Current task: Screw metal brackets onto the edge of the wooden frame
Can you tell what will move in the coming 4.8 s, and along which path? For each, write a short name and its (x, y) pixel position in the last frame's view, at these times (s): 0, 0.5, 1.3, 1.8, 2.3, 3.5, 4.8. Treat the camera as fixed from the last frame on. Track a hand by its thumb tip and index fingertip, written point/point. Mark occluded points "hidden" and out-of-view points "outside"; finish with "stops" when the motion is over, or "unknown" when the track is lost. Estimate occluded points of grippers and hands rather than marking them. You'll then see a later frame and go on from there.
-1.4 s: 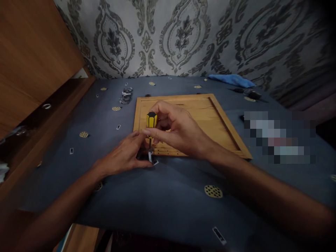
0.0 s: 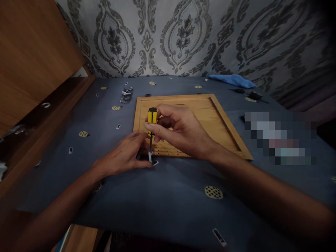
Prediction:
right hand: (138, 127)/(154, 130) (134, 133)/(153, 128) (141, 133)/(157, 132) (141, 134)/(156, 131) (143, 130)/(158, 129) (134, 128)/(151, 126) (136, 130)/(157, 126)

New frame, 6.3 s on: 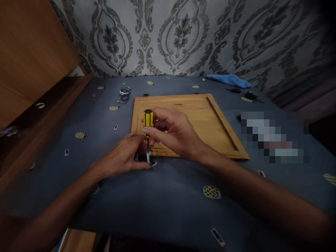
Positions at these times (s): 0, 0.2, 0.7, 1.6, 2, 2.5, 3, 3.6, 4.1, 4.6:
yellow and black screwdriver: (148, 128) (153, 122) (150, 128) (151, 127) (151, 127) (153, 127) (151, 129) (152, 130) (151, 130) (153, 128)
right hand: (137, 130)/(152, 130) (137, 125)/(158, 124) (137, 130)/(155, 130) (143, 132)/(149, 124) (138, 128)/(157, 128) (140, 128)/(159, 129) (140, 130)/(157, 130) (140, 133)/(156, 125) (140, 131)/(157, 131) (141, 127)/(156, 129)

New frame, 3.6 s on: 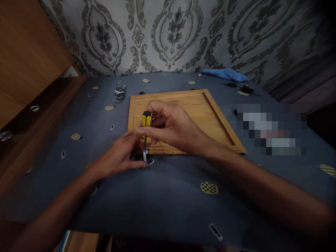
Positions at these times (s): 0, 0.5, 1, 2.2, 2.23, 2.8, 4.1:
right hand: (133, 132)/(150, 123) (133, 130)/(151, 129) (135, 125)/(150, 127) (137, 133)/(143, 131) (137, 134)/(146, 132) (133, 124)/(157, 126) (133, 133)/(154, 127)

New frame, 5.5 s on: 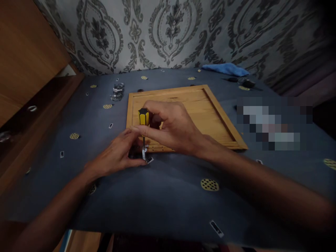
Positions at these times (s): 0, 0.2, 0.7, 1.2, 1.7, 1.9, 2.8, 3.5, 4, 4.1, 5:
right hand: (130, 127)/(148, 126) (130, 128)/(149, 127) (129, 127)/(145, 127) (126, 118)/(152, 121) (127, 124)/(145, 126) (128, 126)/(142, 125) (133, 121)/(147, 124) (133, 124)/(147, 127) (128, 129)/(152, 125) (128, 129)/(152, 125) (131, 124)/(149, 125)

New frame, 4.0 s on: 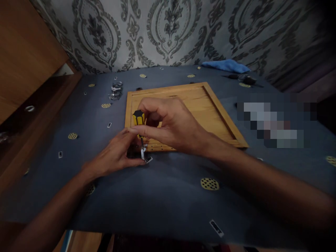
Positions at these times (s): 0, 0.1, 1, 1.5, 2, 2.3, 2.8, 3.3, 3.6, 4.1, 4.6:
yellow and black screwdriver: (140, 127) (140, 127) (142, 125) (141, 126) (140, 126) (140, 126) (141, 127) (141, 127) (146, 114) (159, 122) (157, 120)
left hand: (147, 159)/(142, 144) (147, 159)/(142, 144) (147, 158)/(141, 147) (148, 159)/(143, 144) (147, 158)/(143, 142) (148, 159)/(142, 144) (149, 159)/(142, 145) (148, 158)/(141, 146) (147, 160)/(143, 142) (145, 161)/(145, 138) (144, 161)/(146, 139)
right hand: (126, 128)/(150, 124) (125, 129)/(150, 124) (128, 123)/(146, 125) (128, 127)/(150, 126) (128, 128)/(149, 126) (127, 128)/(149, 125) (131, 128)/(136, 128) (130, 127)/(127, 122) (133, 112)/(138, 111) (148, 123)/(151, 117) (147, 121)/(153, 117)

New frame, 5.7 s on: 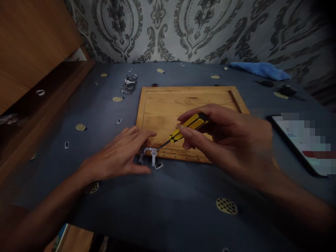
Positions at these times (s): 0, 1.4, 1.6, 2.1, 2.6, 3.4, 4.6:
yellow and black screwdriver: (183, 130) (184, 130) (184, 130) (185, 130) (184, 131) (187, 131) (192, 127)
left hand: (150, 168)/(156, 137) (144, 165)/(156, 139) (145, 166)/(156, 139) (146, 174)/(157, 137) (156, 170)/(160, 138) (155, 166)/(158, 140) (152, 166)/(160, 138)
right hand: (173, 128)/(177, 125) (173, 127)/(178, 126) (174, 126)/(179, 126) (173, 128)/(178, 126) (172, 129)/(177, 127) (175, 128)/(177, 125) (191, 125)/(199, 123)

